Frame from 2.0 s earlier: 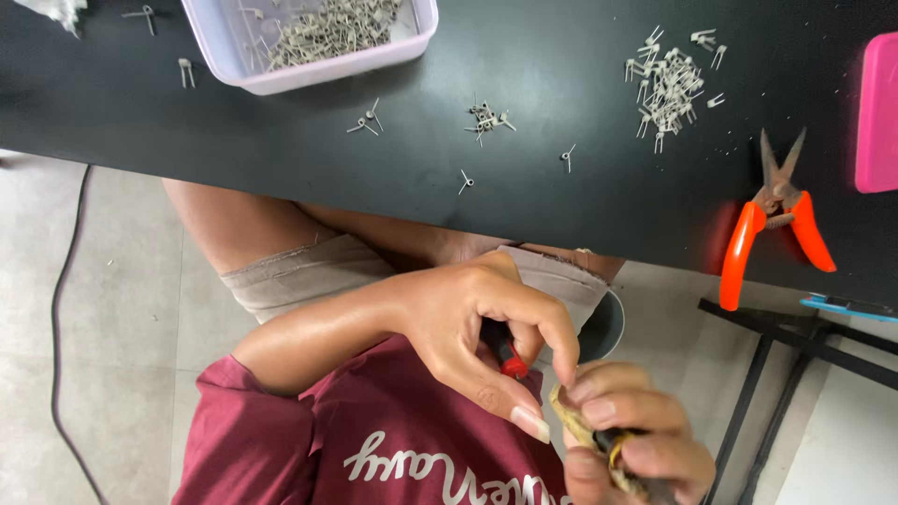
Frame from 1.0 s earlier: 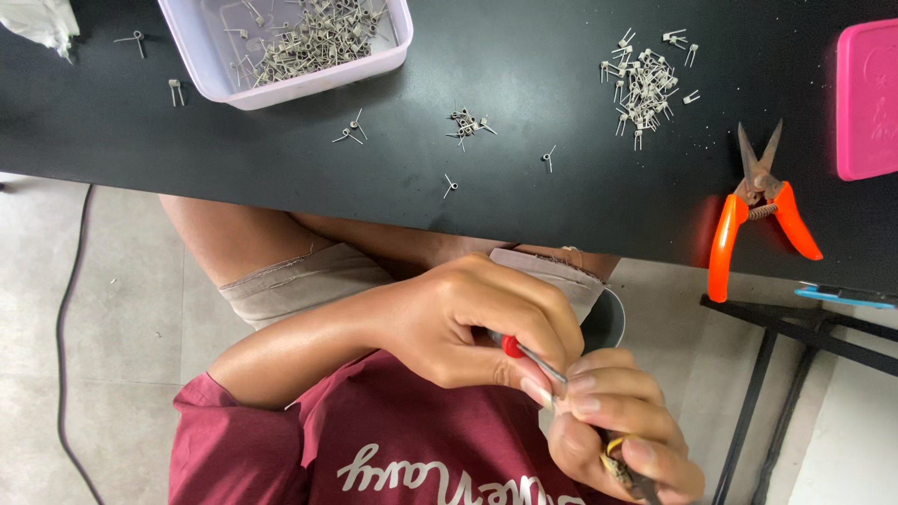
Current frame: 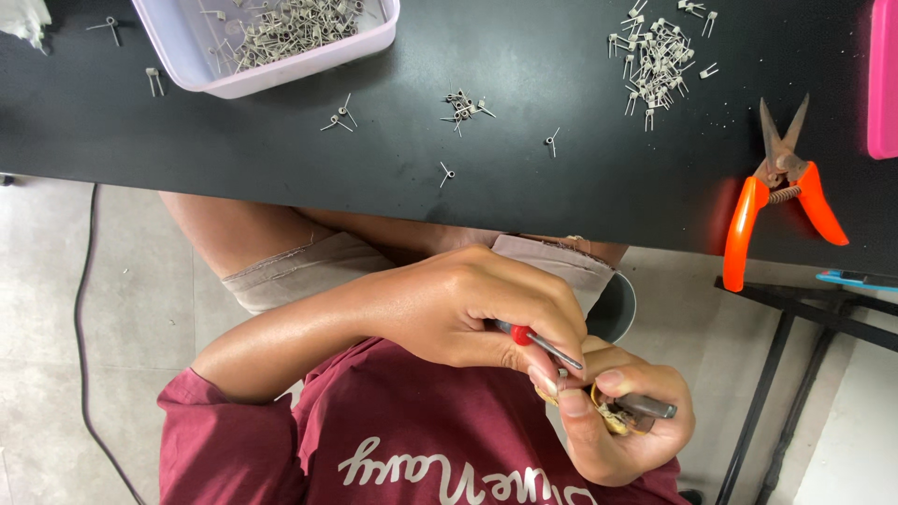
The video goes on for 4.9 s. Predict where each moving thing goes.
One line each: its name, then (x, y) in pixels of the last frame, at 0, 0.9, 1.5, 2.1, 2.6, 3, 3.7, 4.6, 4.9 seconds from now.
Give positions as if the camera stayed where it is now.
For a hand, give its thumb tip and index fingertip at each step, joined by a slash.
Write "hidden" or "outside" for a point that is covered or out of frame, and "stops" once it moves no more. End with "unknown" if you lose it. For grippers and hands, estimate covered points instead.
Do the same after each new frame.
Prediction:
small red and black screwdriver: (521, 334) (477, 339) (495, 314) (509, 292) (538, 251) (542, 246) (541, 230) (541, 235) (543, 224)
pliers with yellow wrapped handles: (622, 412) (622, 355) (549, 311) stops
orange-handled snips: (780, 175) (780, 175) (780, 175) (786, 241) (596, 285) (596, 283) (599, 266) (593, 276) (607, 266)
small wire coil: (564, 376) (546, 365) (564, 328) (594, 277) (619, 235) (622, 232) (622, 215) (624, 211) (625, 202)
left hand: (548, 384)/(581, 372) (531, 352)/(550, 352) (564, 307)/(557, 318) (551, 239)/(583, 279) (601, 218)/(606, 241) (606, 219)/(605, 232) (582, 191)/(611, 206) (596, 196)/(610, 205) (562, 190)/(614, 193)
right hand: (574, 395)/(609, 388) (567, 350)/(604, 329) (694, 292)/(695, 291) (776, 290)/(823, 224) (602, 332)/(630, 272) (603, 331)/(630, 270) (617, 300)/(628, 221) (611, 319)/(629, 249) (622, 308)/(649, 232)

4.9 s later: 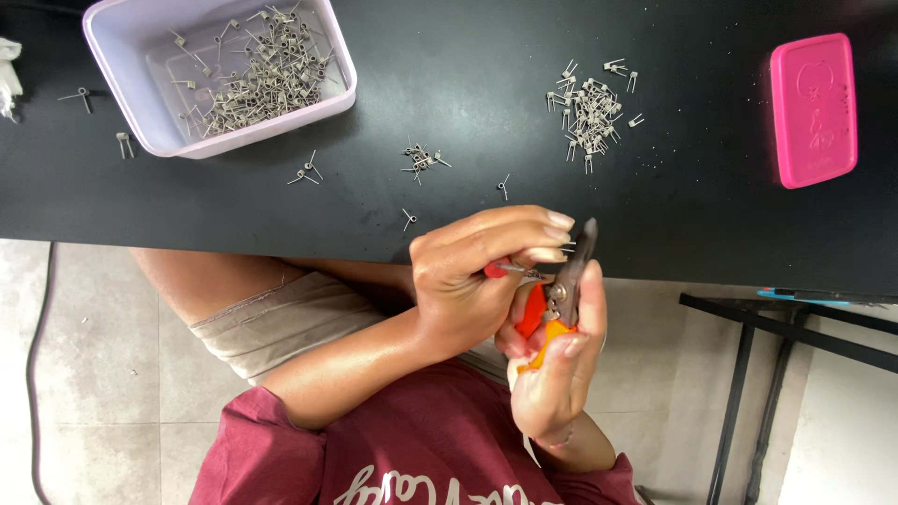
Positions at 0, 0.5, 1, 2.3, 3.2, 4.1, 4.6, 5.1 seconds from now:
small red and black screwdriver: (497, 268) (453, 263) (426, 289) (429, 337) (403, 350) (411, 341) (410, 348) (416, 349)
orange-handled snips: (558, 302) (713, 219) (718, 207) stops
small wire coil: (565, 247) (517, 239) (473, 232) (474, 231) (495, 320) (499, 330) hidden hidden
left hand: (513, 236)/(553, 241) (434, 255)/(471, 237) (458, 254)/(466, 226) (462, 311)/(479, 302) (450, 322)/(458, 324) (459, 318)/(467, 316) (450, 325)/(464, 319) (465, 325)/(472, 326)
right hand: (574, 340)/(594, 269) (694, 224)/(767, 186) (576, 257)/(554, 246) (479, 236)/(470, 216) (515, 312)/(491, 299) (514, 332)/(496, 314) (703, 193)/(685, 171) (535, 189)/(524, 182)

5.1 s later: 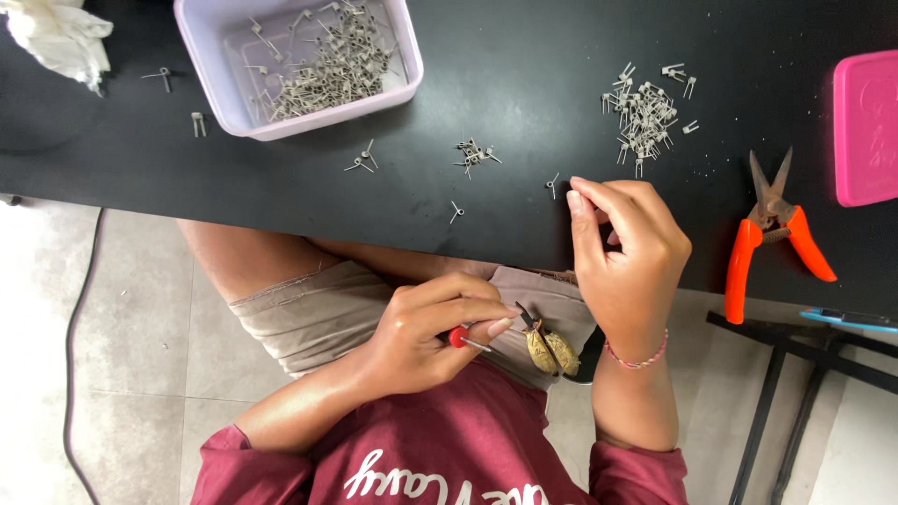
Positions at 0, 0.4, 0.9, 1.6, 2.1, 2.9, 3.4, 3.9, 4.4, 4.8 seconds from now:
small red and black screwdriver: (459, 337) (469, 332) (480, 321) (496, 351) (497, 347) (514, 348) (511, 348) hidden hidden hidden
pliers with yellow wrapped handles: (543, 342) (543, 342) (543, 342) (543, 342) (543, 342) (543, 342) (543, 342) (567, 359) (588, 373) (598, 357)
small wire coil: (550, 184) (553, 186) (559, 256) (566, 340) (560, 354) (571, 358) (563, 359) (556, 312) (563, 314) (561, 294)
left hand: (509, 317)/(516, 319) (521, 309)/(529, 309) (539, 325)/(538, 317) (552, 364)/(549, 337) (544, 341)/(548, 347) (532, 352)/(546, 349) (535, 352)/(551, 339) (547, 305)/(553, 318) (557, 302)/(556, 327) (554, 292)/(554, 306)
right hand: (585, 188)/(574, 180) (553, 190)/(552, 191) (545, 323)/(533, 324) (569, 344)/(578, 337) (552, 355)/(584, 350) (582, 365)/(573, 356) (573, 357)/(568, 352) (535, 331)/(541, 324) (598, 385)/(599, 345) (604, 370)/(620, 351)

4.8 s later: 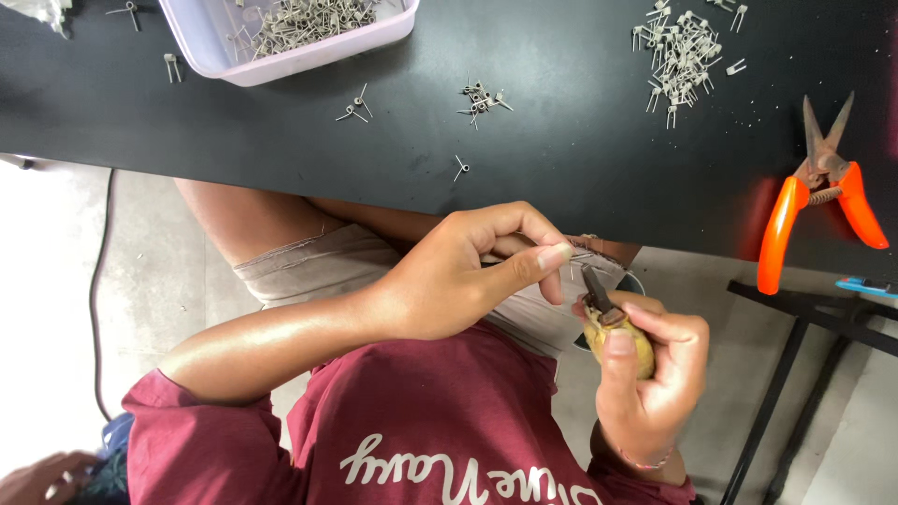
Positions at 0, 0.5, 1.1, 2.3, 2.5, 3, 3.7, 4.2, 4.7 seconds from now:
small red and black screwdriver: hidden (512, 252) (515, 249) (519, 271) (519, 273) (518, 270) (531, 262) (529, 259) (526, 256)
pliers with yellow wrapped handles: (612, 325) (590, 306) (579, 312) (584, 314) (585, 321) (584, 320) (591, 323) stops
left hand: (564, 254)/(564, 270) (555, 249)/(565, 247) (527, 247)/(580, 236) (549, 267)/(558, 272) (551, 271)/(559, 275) (547, 269)/(557, 275) (552, 273)/(571, 248) (549, 251)/(575, 232) (563, 269)/(576, 233)
right hand: (617, 340)/(636, 320) (591, 322)/(611, 319) (582, 326)/(605, 322) (584, 330)/(613, 326) (598, 338)/(617, 325) (596, 340)/(611, 328) (589, 341)/(624, 341) (590, 343)/(621, 348) (592, 344)/(624, 349)

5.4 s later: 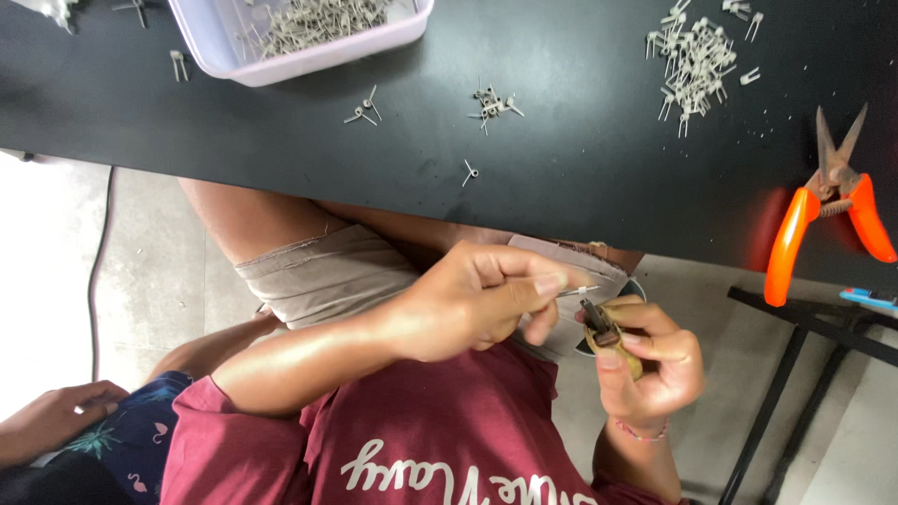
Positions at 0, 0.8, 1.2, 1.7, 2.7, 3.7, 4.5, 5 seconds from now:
small red and black screwdriver: (550, 295) (536, 284) (529, 279) hidden hidden (538, 270) (583, 370) (568, 369)
pliers with yellow wrapped handles: (606, 337) (606, 330) (601, 330) (606, 325) (606, 332) (608, 345) (626, 371) (599, 378)
small wire coil: (582, 290) (582, 278) (584, 275) (587, 273) (583, 278) (588, 283) (597, 369) (559, 362)
left hand: (554, 283)/(590, 284) (561, 275)/(579, 263) (552, 286)/(580, 266) (568, 293)/(571, 265) (561, 273)/(586, 268) (572, 278)/(571, 278) (571, 360)/(586, 354) (549, 346)/(551, 353)
right hand: (606, 351)/(637, 348) (608, 341)/(636, 340) (602, 345)/(632, 345) (607, 336)/(637, 340) (605, 344)/(635, 347) (616, 361)/(640, 358) (639, 390)/(653, 365) (598, 409)/(624, 394)

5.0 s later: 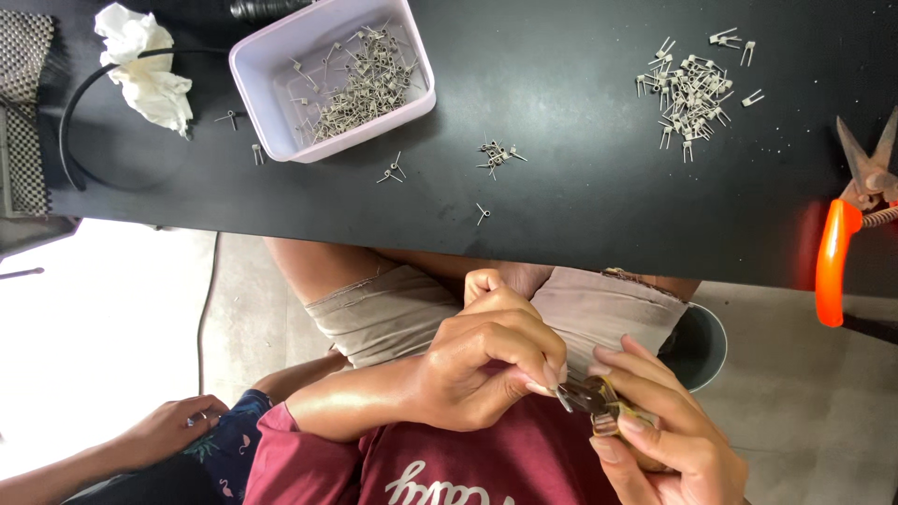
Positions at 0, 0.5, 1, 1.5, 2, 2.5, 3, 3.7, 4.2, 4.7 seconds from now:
small red and black screwdriver: (557, 393) (549, 389) (544, 384) (508, 336) (523, 321) (525, 326) (530, 331) (494, 365) (517, 395) (499, 383)
pliers with yellow wrapped handles: (606, 407) (621, 397) (627, 377) (613, 401) (614, 394) (609, 397) (618, 399) (644, 399) (607, 500) (624, 488)
small wire coil: (558, 389) hidden hidden hidden hidden hidden hidden hidden hidden (556, 431)
left hand: (538, 372)/(543, 378) (538, 373)/(546, 382) (538, 376)/(555, 374) (552, 350)/(548, 362) (554, 326)/(545, 336) (558, 325)/(559, 334) (560, 339)/(563, 344) (522, 403)/(549, 379) (526, 464)/(546, 419) (519, 440)/(556, 409)
right hand: (609, 438)/(629, 422) (619, 429)/(646, 409) (630, 397)/(652, 387) (623, 421)/(645, 409) (621, 413)/(649, 403) (617, 415)/(645, 404) (626, 421)/(657, 414) (672, 428)/(677, 399) (569, 469)/(612, 503) (588, 442)/(634, 480)

